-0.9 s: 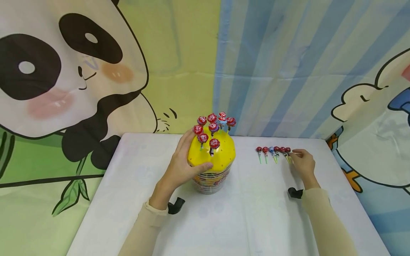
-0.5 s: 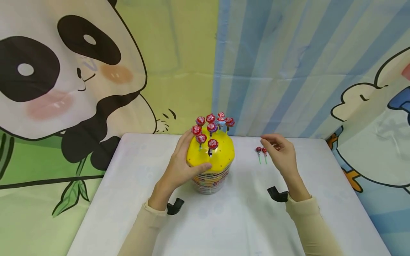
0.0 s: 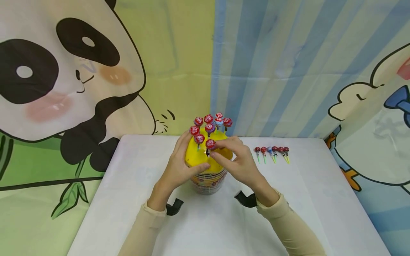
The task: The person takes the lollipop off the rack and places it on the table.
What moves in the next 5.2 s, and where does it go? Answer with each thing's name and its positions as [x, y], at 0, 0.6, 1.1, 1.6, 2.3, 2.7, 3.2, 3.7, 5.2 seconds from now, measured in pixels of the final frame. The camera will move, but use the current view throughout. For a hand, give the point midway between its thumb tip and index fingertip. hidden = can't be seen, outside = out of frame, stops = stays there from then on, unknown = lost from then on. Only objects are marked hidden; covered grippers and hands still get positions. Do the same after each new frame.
dark red lollipop: [210, 145] [209, 145] [232, 133] [279, 134] [297, 146] [296, 150] [292, 151] stops
right hand: [210, 152] [207, 151] [231, 141] [279, 140] [297, 150] [298, 155] [295, 154] [299, 148] [197, 147]

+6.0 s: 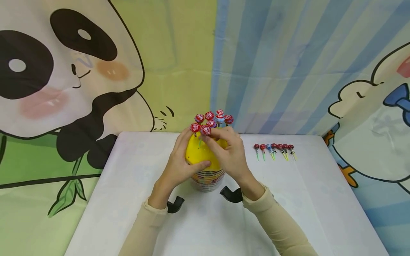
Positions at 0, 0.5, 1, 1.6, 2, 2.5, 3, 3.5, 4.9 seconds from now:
red lollipop with green stick: [205, 132] [257, 136] [265, 156] [260, 163] [261, 163] [260, 163] hidden hidden [259, 163]
dark red lollipop with yellow stick: [229, 120] [229, 120] [229, 120] [229, 120] [229, 120] [229, 120] [229, 120] [228, 119] [267, 144]
right hand: [201, 139] [251, 144] [265, 162] [261, 169] [261, 169] [263, 166] [241, 137] [224, 128] [266, 152]

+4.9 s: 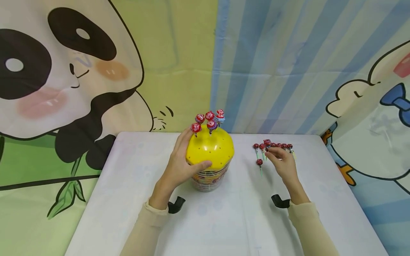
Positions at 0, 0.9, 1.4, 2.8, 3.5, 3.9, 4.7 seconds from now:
dark red lollipop with yellow stick: [267, 144] [266, 162] stops
purple lollipop: [212, 126] [212, 126] [212, 126] [212, 126] [210, 125] [216, 120] [253, 129]
right hand: [266, 152] [268, 169] [267, 169] [216, 137] [208, 134] [213, 132] [249, 141]

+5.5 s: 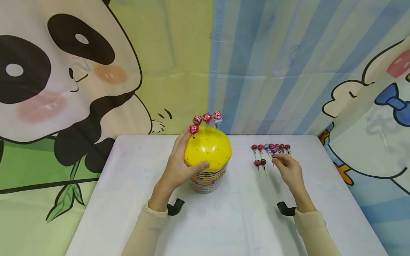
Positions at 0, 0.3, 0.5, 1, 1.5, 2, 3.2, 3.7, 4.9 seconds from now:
purple lollipop: [274, 151] [274, 156] [272, 161] [269, 163] [270, 163] hidden [269, 163] stops
blue lollipop with green stick: [217, 119] [217, 119] [217, 119] [217, 119] [217, 119] [217, 119] [219, 117] [241, 121] [278, 157]
right hand: [273, 158] [273, 164] [272, 169] [271, 170] [273, 168] [253, 143] [216, 127] [237, 131] [278, 164]

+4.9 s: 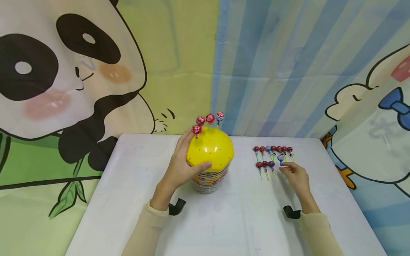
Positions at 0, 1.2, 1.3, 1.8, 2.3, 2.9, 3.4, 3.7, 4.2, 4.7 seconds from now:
blue lollipop with yellow stick: [220, 117] [220, 117] [220, 117] [220, 117] [219, 116] [229, 109] [252, 126] [274, 138] [287, 158] [283, 165]
right hand: [280, 166] [277, 162] [272, 156] [233, 134] [217, 125] [224, 119] [251, 135] [272, 146] [287, 165] [287, 172]

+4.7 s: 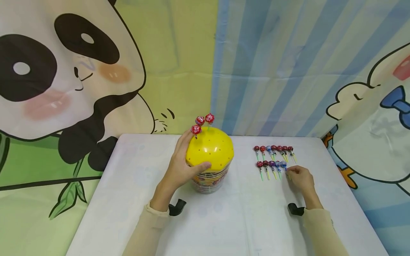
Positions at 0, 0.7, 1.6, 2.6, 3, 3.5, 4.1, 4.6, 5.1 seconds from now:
red lollipop: [210, 119] [210, 119] [210, 119] [212, 115] [225, 117] [261, 130] [292, 155] [290, 164] [290, 166]
right hand: [287, 171] [286, 165] [235, 133] [209, 123] [223, 128] [258, 140] [291, 162] [291, 172] [293, 172]

